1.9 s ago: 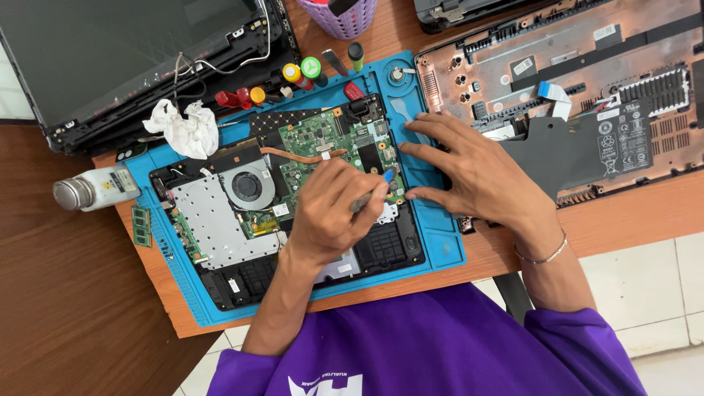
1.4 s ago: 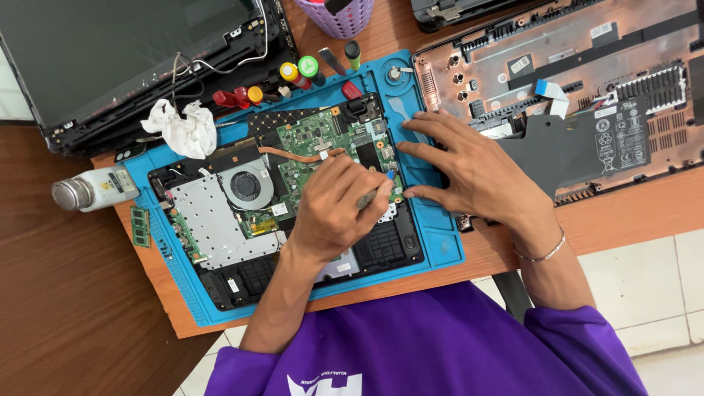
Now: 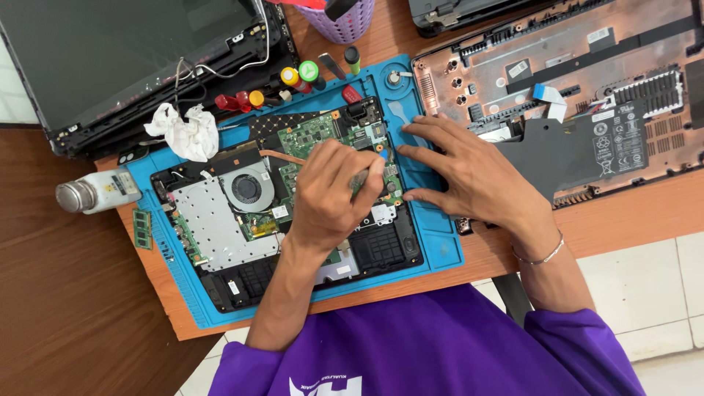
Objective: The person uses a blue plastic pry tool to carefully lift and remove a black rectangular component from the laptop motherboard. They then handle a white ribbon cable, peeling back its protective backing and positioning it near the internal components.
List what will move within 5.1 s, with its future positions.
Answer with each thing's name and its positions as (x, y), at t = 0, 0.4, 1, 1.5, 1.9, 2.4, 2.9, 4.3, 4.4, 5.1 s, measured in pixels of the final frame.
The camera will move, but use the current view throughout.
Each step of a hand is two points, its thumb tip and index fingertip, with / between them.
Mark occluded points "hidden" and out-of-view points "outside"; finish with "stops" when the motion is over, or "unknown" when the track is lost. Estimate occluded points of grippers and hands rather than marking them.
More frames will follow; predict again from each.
blue-tipped pry tool with metal handle: (381, 157) (386, 157) (380, 146) (382, 152) (374, 144) (373, 160) (374, 172) (376, 202) (375, 205) (391, 200)
left hand: (381, 162)/(371, 164) (386, 165)/(377, 163) (376, 148)/(368, 150) (384, 149)/(375, 150) (371, 150)/(365, 150) (371, 164)/(362, 166) (374, 178)/(365, 178) (393, 194)/(383, 192) (392, 194)/(381, 194) (396, 212)/(384, 211)

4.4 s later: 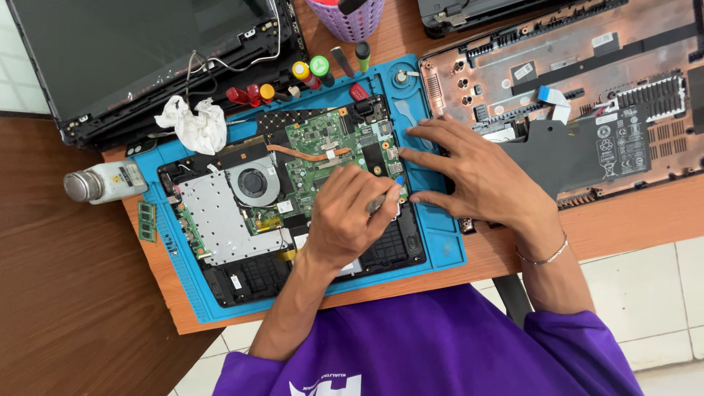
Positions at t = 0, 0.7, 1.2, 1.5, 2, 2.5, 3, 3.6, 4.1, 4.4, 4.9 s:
blue-tipped pry tool with metal handle: (381, 200) (397, 196) (394, 201) (395, 206) (386, 202) (387, 204) (390, 206) (374, 213) stops
left hand: (398, 190)/(387, 190) (402, 208)/(390, 207) (397, 208)/(387, 210) (398, 212)/(389, 213) (388, 207)/(377, 212) (386, 206)/(375, 210) (391, 214)/(381, 217) (373, 220)/(365, 223) stops
right hand: (416, 199)/(400, 150) (416, 200)/(400, 150) (417, 201)/(401, 150) (416, 201)/(400, 151) (416, 203)/(401, 151) (416, 203)/(402, 152) (416, 203)/(401, 151) (412, 196)/(400, 165) (407, 196)/(400, 178) stops

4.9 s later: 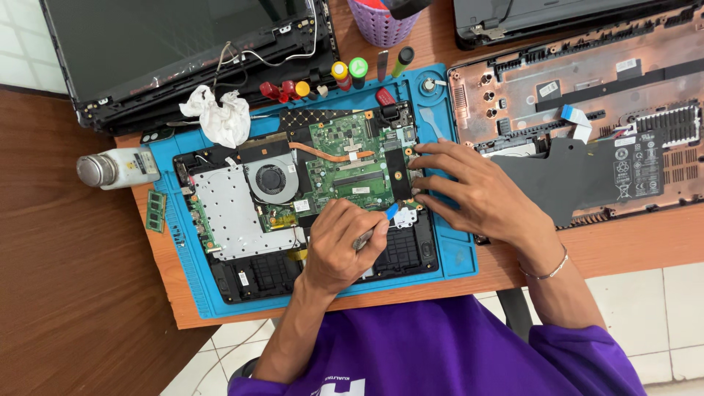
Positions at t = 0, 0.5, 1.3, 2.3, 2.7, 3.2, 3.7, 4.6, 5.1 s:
blue-tipped pry tool with metal handle: (391, 213) (390, 215) (389, 213) (384, 207) (384, 207) (379, 197) (371, 198) (375, 190) (371, 189)
left hand: (387, 221)/(379, 221) (385, 224)/(377, 224) (385, 225)/(377, 222) (382, 217)/(374, 217) (383, 215)/(375, 216) (373, 202)/(367, 208) (365, 200)/(359, 204) (368, 196)/(362, 197) (364, 193)/(359, 195)

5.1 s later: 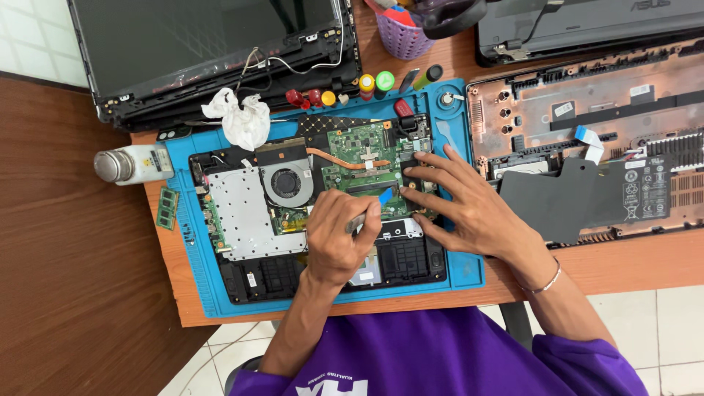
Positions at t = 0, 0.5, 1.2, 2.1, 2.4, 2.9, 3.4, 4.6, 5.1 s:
blue-tipped pry tool with metal handle: (384, 198) (364, 202) (354, 208) (345, 202) (347, 203) (358, 202) (371, 198) (377, 185) (356, 188)
left hand: (377, 202)/(372, 204) (356, 207)/(351, 209) (348, 213)/(343, 218) (342, 210)/(337, 214) (344, 210)/(340, 216) (355, 209)/(349, 215) (368, 205)/(362, 207) (370, 184)/(366, 184) (347, 185)/(342, 190)
right hand: (420, 220)/(401, 190) (418, 218)/(402, 190) (417, 218)/(402, 191) (416, 217)/(402, 190) (417, 217)/(403, 190) (416, 217)/(401, 186) (416, 217)/(402, 187) (414, 215)/(403, 197) (402, 195)/(405, 185)

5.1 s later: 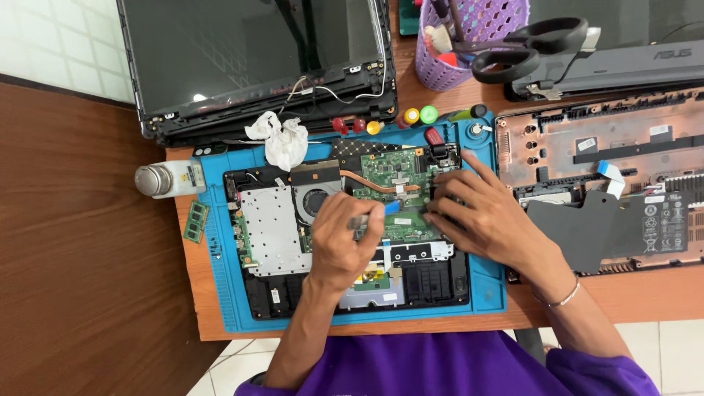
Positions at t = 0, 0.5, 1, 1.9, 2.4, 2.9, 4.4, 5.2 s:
blue-tipped pry tool with metal handle: (389, 209) (386, 205) (361, 210) (365, 231) (367, 227) (363, 227) (379, 237) (392, 235)
left hand: (382, 205)/(376, 210) (376, 204)/(371, 209) (350, 207)/(345, 212) (354, 230)/(351, 234) (357, 226)/(354, 231) (351, 222)/(349, 230) (370, 236)/(365, 242) (387, 235)/(378, 240)
right hand: (431, 216)/(434, 207) (427, 201)/(423, 190) (434, 201)/(427, 188) (428, 203)/(426, 191) (424, 212)/(419, 199) (424, 210)/(421, 200) (423, 213)/(420, 200) (431, 215)/(429, 198)

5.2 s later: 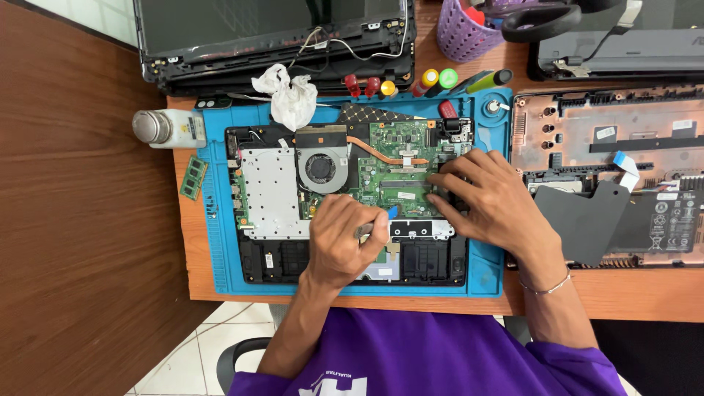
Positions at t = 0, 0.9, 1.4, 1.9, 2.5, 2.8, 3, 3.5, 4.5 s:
blue-tipped pry tool with metal handle: (391, 215) (393, 215) (395, 213) (402, 212) (400, 213) (401, 213) (401, 215) (398, 212) (411, 212)
left hand: (385, 214)/(375, 218) (388, 216)/(378, 220) (389, 212)/(381, 216) (394, 211)/(386, 215) (393, 212)/(384, 217) (394, 209)/(384, 216) (394, 210)/(384, 217) (392, 210)/(383, 215) (404, 212)/(394, 218)

